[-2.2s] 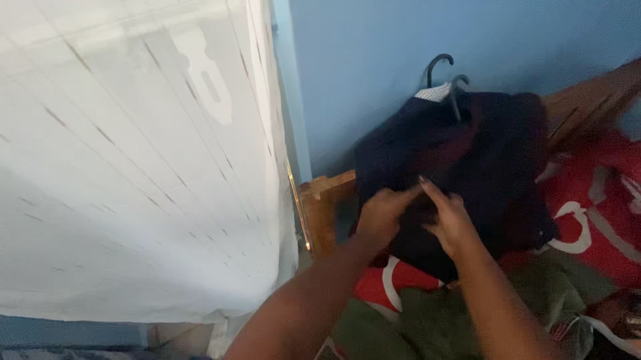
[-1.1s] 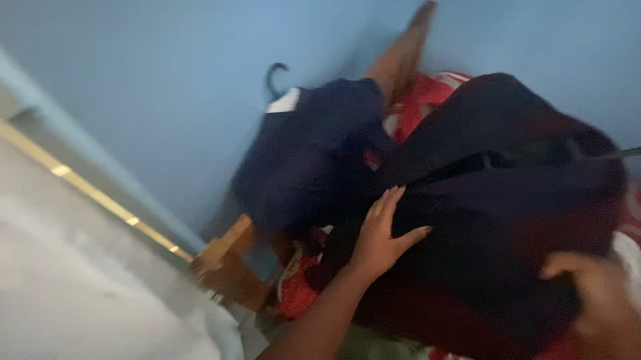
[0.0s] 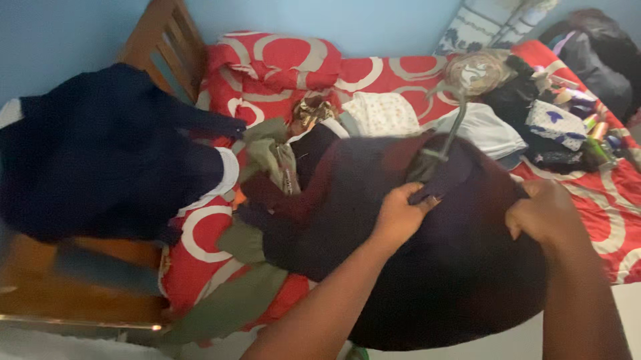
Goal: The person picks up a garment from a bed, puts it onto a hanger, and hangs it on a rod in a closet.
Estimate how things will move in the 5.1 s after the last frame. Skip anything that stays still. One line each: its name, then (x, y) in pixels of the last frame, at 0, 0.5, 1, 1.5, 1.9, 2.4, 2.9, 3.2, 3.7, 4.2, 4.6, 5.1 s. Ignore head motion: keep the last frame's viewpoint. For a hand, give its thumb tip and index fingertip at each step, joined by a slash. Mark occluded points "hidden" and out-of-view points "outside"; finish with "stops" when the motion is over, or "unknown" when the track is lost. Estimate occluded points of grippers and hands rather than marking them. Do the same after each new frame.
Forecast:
navy blazer with maroon sleeves on a hanger: (436, 240) (441, 249) (433, 246) (440, 251) (444, 258) (441, 253) (435, 249) (440, 256) (447, 256) (477, 268) (494, 274) (533, 253)
left hand: (438, 198)/(432, 192) (435, 209)/(428, 189) (433, 202)/(414, 196) (459, 214)/(431, 208) (460, 216)/(433, 211) (465, 217)/(436, 211) (463, 209)/(428, 202) (468, 213)/(434, 204) (472, 233)/(447, 215) (446, 223)/(460, 190) (465, 214)/(475, 180) (484, 212)/(479, 189)
right hand: (517, 225)/(514, 210) (524, 231)/(513, 204) (526, 225)/(521, 202) (479, 243)/(517, 249) (495, 250)/(512, 255) (559, 238)/(559, 238) (471, 231)/(478, 228) (476, 239)/(478, 245) (521, 236)/(545, 221) (538, 255)/(555, 265) (586, 263)/(591, 267) (636, 237)/outside

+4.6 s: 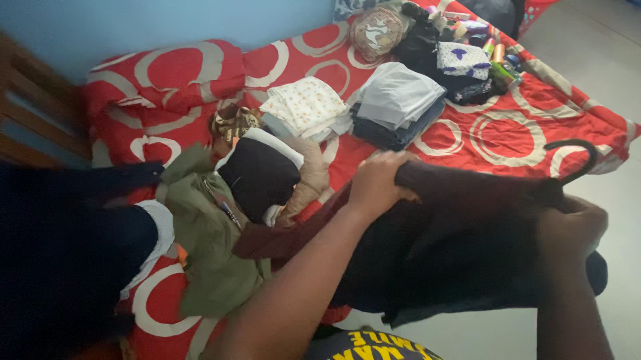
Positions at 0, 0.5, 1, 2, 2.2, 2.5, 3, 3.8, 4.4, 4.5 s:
navy blazer with maroon sleeves on a hanger: (461, 245) (488, 212) (497, 195) (433, 177) (428, 176) (428, 181) (424, 182) (423, 181) (428, 185) (428, 187)
left hand: (417, 198)/(415, 162) (433, 194)/(421, 169) (431, 181)/(428, 168) (408, 240)/(392, 220) (402, 242)/(387, 220) (388, 244)/(384, 226) (405, 225)/(393, 198) (418, 222)/(425, 213) (403, 192)/(378, 175) (402, 183)/(374, 165)
right hand: (533, 202)/(538, 203) (566, 163)/(590, 156) (530, 153)/(550, 143) (431, 249)/(441, 219) (436, 246)/(442, 222) (460, 235)/(471, 228) (443, 230)/(453, 226) (429, 204)/(426, 212) (421, 222)/(425, 228) (420, 225)/(427, 230)

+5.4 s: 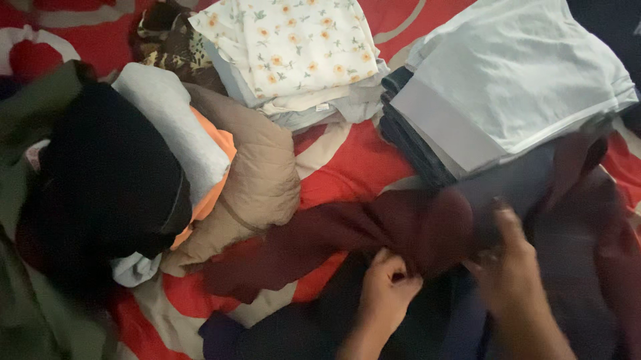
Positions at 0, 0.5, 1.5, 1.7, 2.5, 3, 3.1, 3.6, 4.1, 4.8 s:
navy blazer with maroon sleeves on a hanger: (476, 295) (491, 313) (482, 291) (481, 283) (483, 274) (480, 276) (485, 277) (485, 273) (490, 268) (481, 266)
left hand: (419, 282)/(408, 284) (421, 315)/(385, 294) (427, 259)/(398, 189) (411, 259)/(391, 191) (433, 344)/(415, 299) (447, 320)/(444, 322) (449, 328)/(451, 326) (455, 327)/(449, 316) (460, 348)/(453, 334) (481, 330)/(479, 299)
right hand: (499, 207)/(472, 209) (514, 326)/(513, 304) (487, 217)/(531, 162) (480, 185)/(512, 131) (466, 352)/(507, 325) outside outside outside (494, 333)/(504, 347) (490, 299)/(506, 311)

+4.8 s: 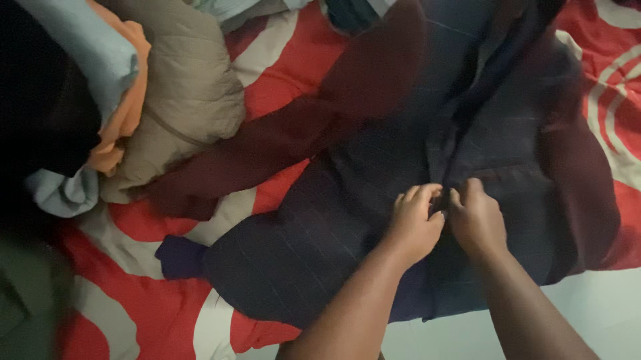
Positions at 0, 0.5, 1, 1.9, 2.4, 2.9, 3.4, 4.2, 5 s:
navy blazer with maroon sleeves on a hanger: (441, 155) (444, 169) (436, 165) (435, 171) (432, 179) (434, 184) (428, 185) (428, 175) (435, 180)
left hand: (438, 214)/(437, 186) (437, 235)/(430, 208) (428, 248)/(422, 252) (432, 289)/(417, 288) (372, 266)/(355, 236) (355, 294)/(349, 257) (361, 310)/(359, 297) (302, 248)/(275, 218) (337, 153)/(298, 136)
right hand: (449, 188)/(465, 198) (445, 229)/(452, 225) (435, 304)/(451, 315) (424, 300)/(442, 310) (395, 294)/(403, 309) (367, 249)/(390, 251) (388, 243)/(396, 249) (371, 278)/(394, 265) (310, 224)/(329, 176)

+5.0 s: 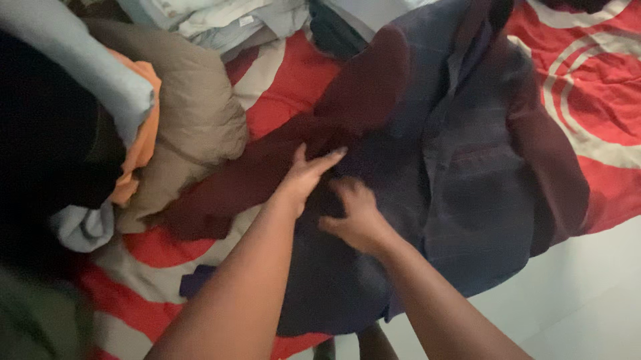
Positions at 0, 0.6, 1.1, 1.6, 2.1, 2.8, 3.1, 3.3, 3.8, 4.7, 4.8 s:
navy blazer with maroon sleeves on a hanger: (431, 170) (430, 165) (420, 163) (420, 179) (449, 195) (567, 196) (611, 192) outside (614, 194) (448, 170) (454, 168)
left hand: (341, 156)/(298, 147) (274, 169)/(270, 170) (293, 189)/(298, 187) (200, 231)/(217, 201) (156, 245)/(212, 204) (231, 271)/(257, 240) (323, 288)/(323, 227) (328, 272)/(317, 224) (315, 246)/(265, 107) (144, 174)/(174, 149) (142, 182)/(175, 156)
right hand: (323, 225)/(334, 179) (336, 205)/(338, 196) (366, 178)/(358, 168) (378, 211)/(389, 192) (197, 266)/(198, 179) (337, 257)/(358, 209) (416, 164)/(410, 132) (375, 226)/(444, 102) (335, 77)/(351, 57) unknown

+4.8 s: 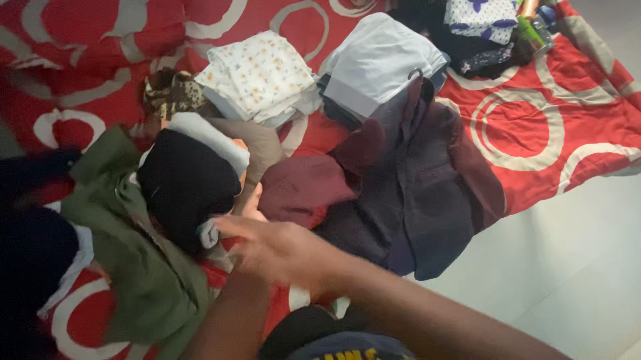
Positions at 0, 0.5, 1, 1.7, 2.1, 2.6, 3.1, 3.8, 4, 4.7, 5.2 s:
navy blazer with maroon sleeves on a hanger: (401, 180) (406, 183) (409, 192) (403, 188) (404, 194) (403, 184) (398, 179) (387, 179) (403, 174) (406, 167) (413, 167)
left hand: (260, 200)/(272, 187) (264, 179)/(285, 167) (251, 194)/(264, 175) (274, 180)/(273, 180) (286, 183)/(283, 175) (309, 179)/(304, 178) (442, 221)/(443, 220) (470, 207)/(467, 207) (494, 219)/(471, 213) (477, 194)/(451, 180) (438, 179)/(436, 177)
right hand: (247, 260)/(226, 229) (297, 192)/(301, 170) (283, 214)/(289, 176) (312, 203)/(327, 200) (320, 195)/(327, 198) (372, 224)/(375, 225) (464, 240)/(470, 247) (484, 215)/(494, 216) (479, 209)/(479, 215) (437, 174)/(443, 168) (457, 189)/(449, 177)

